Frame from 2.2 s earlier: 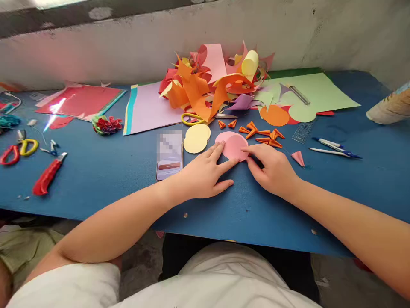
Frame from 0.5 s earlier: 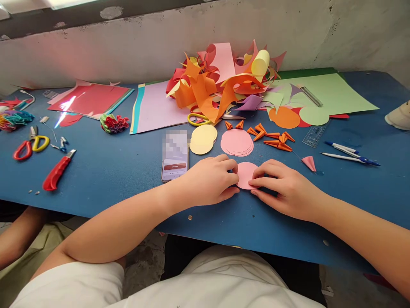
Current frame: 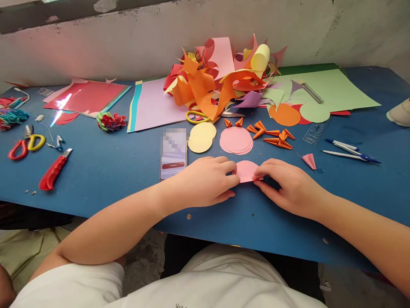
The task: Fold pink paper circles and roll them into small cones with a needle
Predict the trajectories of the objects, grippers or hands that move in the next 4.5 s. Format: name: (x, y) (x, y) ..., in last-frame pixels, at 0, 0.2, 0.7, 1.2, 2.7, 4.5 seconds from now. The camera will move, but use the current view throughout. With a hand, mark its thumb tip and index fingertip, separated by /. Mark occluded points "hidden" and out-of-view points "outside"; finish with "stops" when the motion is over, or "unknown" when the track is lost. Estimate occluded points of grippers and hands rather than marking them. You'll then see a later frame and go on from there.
smartphone: (174, 153) (174, 153) (174, 153) (174, 153) (196, 154) (177, 150)
left hand: (233, 192)/(234, 183) (233, 192)/(234, 183) (232, 193)/(231, 184) (233, 195)/(230, 187) (207, 122)/(194, 130) (187, 116)/(174, 124)

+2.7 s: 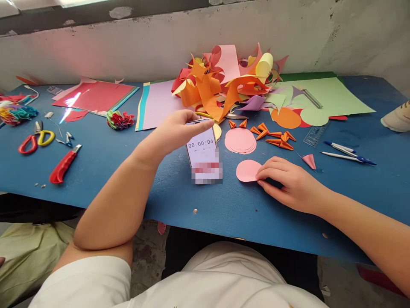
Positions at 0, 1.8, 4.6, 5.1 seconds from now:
pink paper circle: (249, 171) (250, 169) (254, 168) (258, 169)
smartphone: (203, 152) (183, 149) stops
left hand: (215, 122)/(201, 130) (194, 116)/(182, 124) (247, 176)/(248, 175) (247, 177)/(248, 176)

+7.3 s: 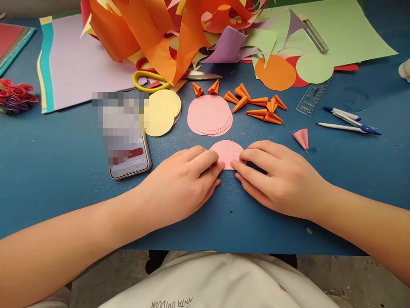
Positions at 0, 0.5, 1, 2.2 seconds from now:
right hand: (240, 172)/(235, 165) (236, 182)/(231, 165) stops

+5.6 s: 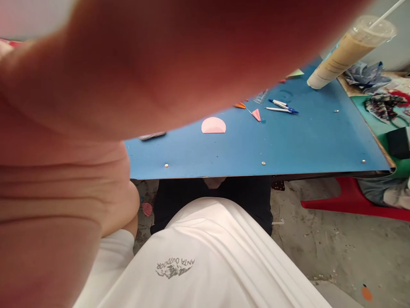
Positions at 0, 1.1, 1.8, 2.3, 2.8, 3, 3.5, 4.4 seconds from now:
pink paper circle: (213, 126) (213, 126) (213, 126) (215, 130) (215, 136) (217, 136) (214, 133) (213, 133)

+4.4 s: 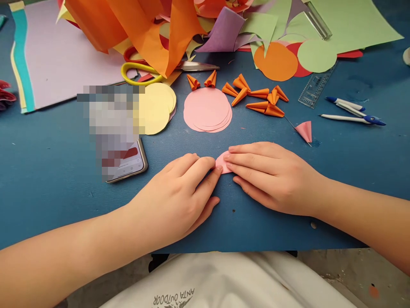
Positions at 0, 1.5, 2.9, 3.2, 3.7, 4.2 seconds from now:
pink paper circle: (223, 163) (224, 161) (230, 154) (232, 156) (230, 170) (232, 173)
left hand: (215, 195)/(221, 169) (218, 200)/(223, 170) (224, 205)/(225, 172) (217, 195)/(223, 171) (220, 185)/(225, 158) (229, 197)/(227, 154)
right hand: (238, 177)/(226, 168) (238, 180)/(224, 168) (240, 162)/(240, 141) (244, 163)/(236, 148) (243, 181)/(253, 181) (242, 186)/(246, 158)

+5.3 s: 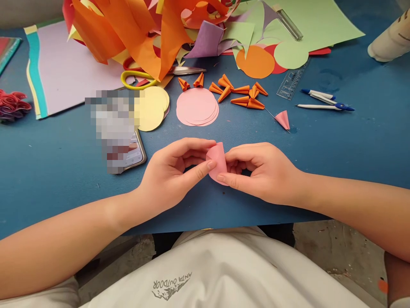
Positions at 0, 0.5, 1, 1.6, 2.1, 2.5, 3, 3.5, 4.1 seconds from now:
pink paper circle: (217, 163) (216, 167) (217, 171) (217, 175) (217, 175) stops
left hand: (218, 165)/(218, 148) (219, 165)/(217, 148) (220, 171)/(222, 156) (221, 169)/(226, 157) (220, 170)/(226, 156) (221, 167)/(222, 154) (221, 168)/(223, 155) (221, 167)/(221, 154) (220, 168)/(223, 157)
right hand: (216, 178)/(219, 180) (221, 156)/(226, 170) (214, 176)/(225, 174) (215, 175)/(230, 172) (217, 163)/(232, 177) (215, 172)/(227, 168) (215, 168)/(225, 169) (222, 155)/(230, 165) (218, 166)/(224, 167)

